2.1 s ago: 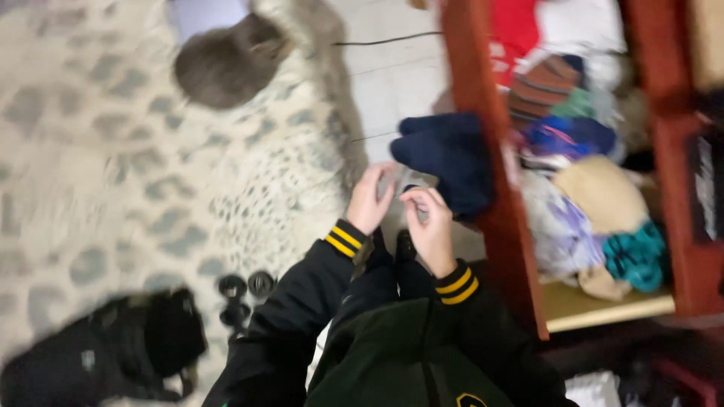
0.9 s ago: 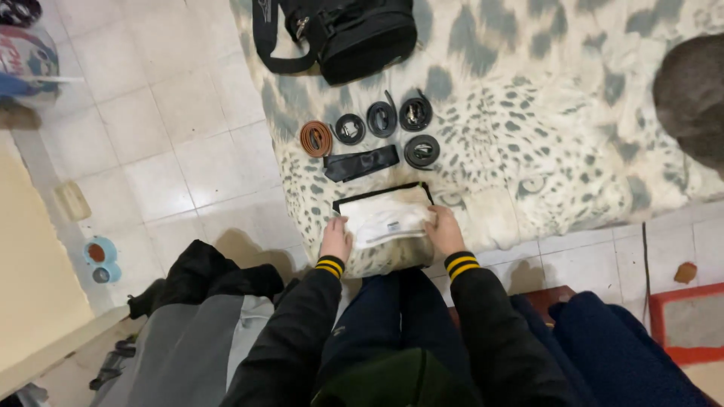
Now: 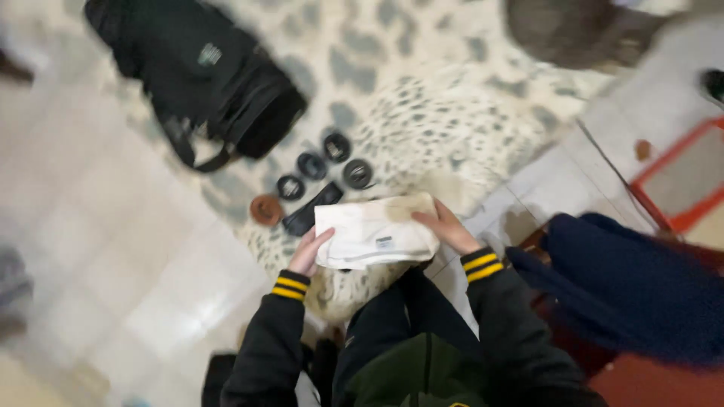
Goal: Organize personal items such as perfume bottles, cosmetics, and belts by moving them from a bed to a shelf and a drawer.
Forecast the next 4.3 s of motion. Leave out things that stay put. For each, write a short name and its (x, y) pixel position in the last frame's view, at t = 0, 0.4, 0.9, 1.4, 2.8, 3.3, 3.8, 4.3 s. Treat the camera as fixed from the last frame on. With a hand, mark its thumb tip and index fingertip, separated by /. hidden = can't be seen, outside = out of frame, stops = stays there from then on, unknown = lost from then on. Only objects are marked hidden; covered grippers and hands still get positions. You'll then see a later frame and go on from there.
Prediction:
folded white garment: (376, 232) (510, 259) outside outside hidden hidden hidden hidden
black garment with green stripe: (351, 228) (351, 228) (351, 228) (351, 228) (351, 228) (366, 230) (365, 234) (382, 221)
left hand: (333, 233)/(335, 221) (461, 217)/(472, 194) outside outside (376, 257)/(375, 249) (341, 257)/(334, 255) (349, 243)/(347, 248) (368, 223)/(376, 213)
right hand: (415, 216)/(417, 200) (558, 310)/(584, 280) outside outside (426, 224)/(427, 217) (384, 208)/(398, 191) (384, 213)/(393, 205) (433, 207)/(417, 201)

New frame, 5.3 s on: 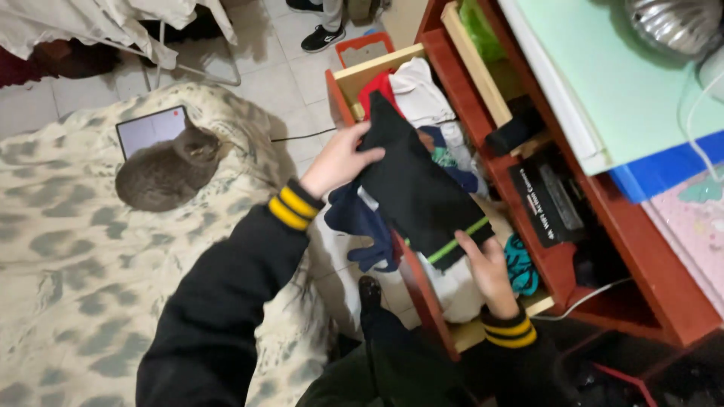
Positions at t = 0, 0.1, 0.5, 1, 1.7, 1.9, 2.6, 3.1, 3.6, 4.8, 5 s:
black garment with green stripe: (416, 187) (418, 162) (401, 159) (402, 156) hidden hidden hidden hidden hidden (382, 138) (382, 138)
folded wide black belt: outside outside outside outside outside outside outside outside outside (317, 319) (351, 303)
rolled dark belt: (195, 398) (195, 398) (195, 398) (195, 398) (195, 398) (195, 398) (211, 387) (209, 396) (179, 398) (364, 320) (406, 305)
left hand: (382, 154)/(378, 132) (393, 124)/(389, 103) (376, 117)/(377, 115) (386, 120)/(380, 99) outside outside outside outside outside (341, 333)/(353, 313) (374, 314)/(384, 295)
right hand: (459, 236)/(456, 229) (452, 210)/(459, 208) (422, 190)/(436, 169) (422, 188)/(433, 169) (213, 377)/(204, 369) (207, 406)/(201, 401) (210, 390)/(213, 370) (204, 398)/(207, 389) (181, 397)/(182, 386) (370, 328)/(361, 293) (411, 315)/(402, 284)

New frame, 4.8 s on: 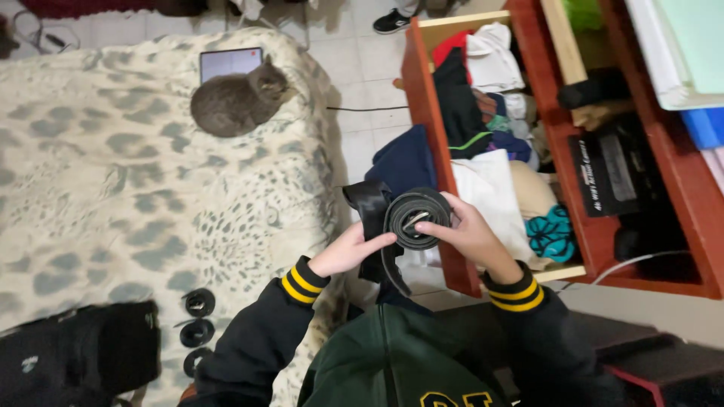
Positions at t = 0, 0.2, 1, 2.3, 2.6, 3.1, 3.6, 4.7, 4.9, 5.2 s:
folded wide black belt: (369, 220) (406, 210) (479, 185) (490, 135) (494, 144) (483, 142) (471, 157) hidden hidden hidden
rolled dark belt: (417, 219) (455, 220) (522, 231) (492, 225) (492, 225) (492, 225) (492, 225) hidden hidden hidden
left hand: (390, 234)/(401, 224) (424, 221)/(434, 212) (482, 171)/(470, 174) (494, 145)/(494, 131) (492, 145)/(488, 134) (470, 135)/(467, 110) (462, 142)/(466, 136) (244, 371)/(234, 361) (237, 383)/(228, 380) (223, 394)/(209, 401)
right hand: (421, 228)/(417, 201) (457, 230)/(452, 207) (523, 228)/(517, 213) (507, 145)/(510, 112) (499, 158)/(505, 126) (490, 161)/(493, 132) (477, 196)/(472, 168) (210, 310)/(204, 308) (204, 313)/(203, 312) (208, 294)/(207, 284)

